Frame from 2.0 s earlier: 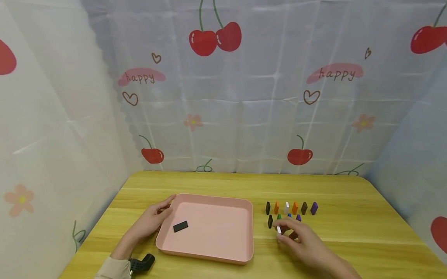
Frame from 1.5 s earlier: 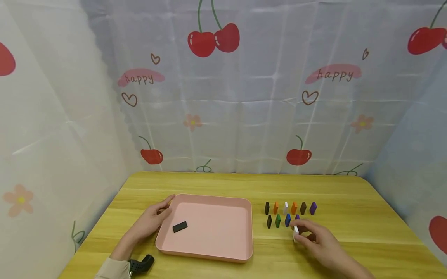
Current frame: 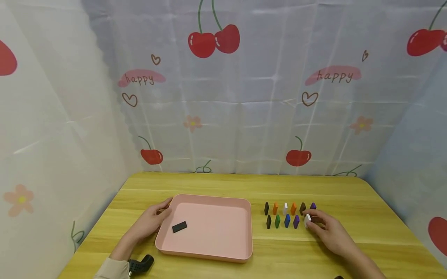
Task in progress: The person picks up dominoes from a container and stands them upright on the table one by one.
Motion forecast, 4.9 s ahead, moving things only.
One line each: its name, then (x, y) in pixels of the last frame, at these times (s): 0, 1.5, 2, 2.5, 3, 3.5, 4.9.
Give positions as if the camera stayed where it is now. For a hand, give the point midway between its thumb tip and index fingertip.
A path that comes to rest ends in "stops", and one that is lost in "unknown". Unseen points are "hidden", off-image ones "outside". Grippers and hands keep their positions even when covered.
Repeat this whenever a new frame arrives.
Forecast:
right hand: (305, 218) (291, 208) (255, 212) (222, 217) (208, 213) (194, 215) (178, 233)

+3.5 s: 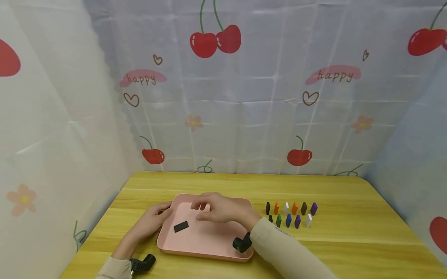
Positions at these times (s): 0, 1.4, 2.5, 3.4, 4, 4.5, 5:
black domino: (181, 226) (181, 228) (185, 225) (196, 222) (214, 219) (231, 218) (247, 223)
right hand: (196, 215) (179, 233) (185, 230) (195, 226) (214, 223) (229, 222) (245, 225)

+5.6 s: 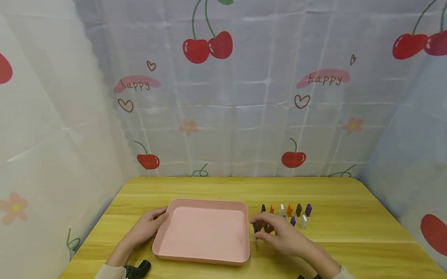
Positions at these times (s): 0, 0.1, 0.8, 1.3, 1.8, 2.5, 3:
black domino: (256, 229) (258, 229) (280, 232) (293, 235) (309, 234) (315, 225) (313, 222)
right hand: (254, 230) (256, 230) (277, 231) (291, 233) (306, 231) (314, 222) (312, 221)

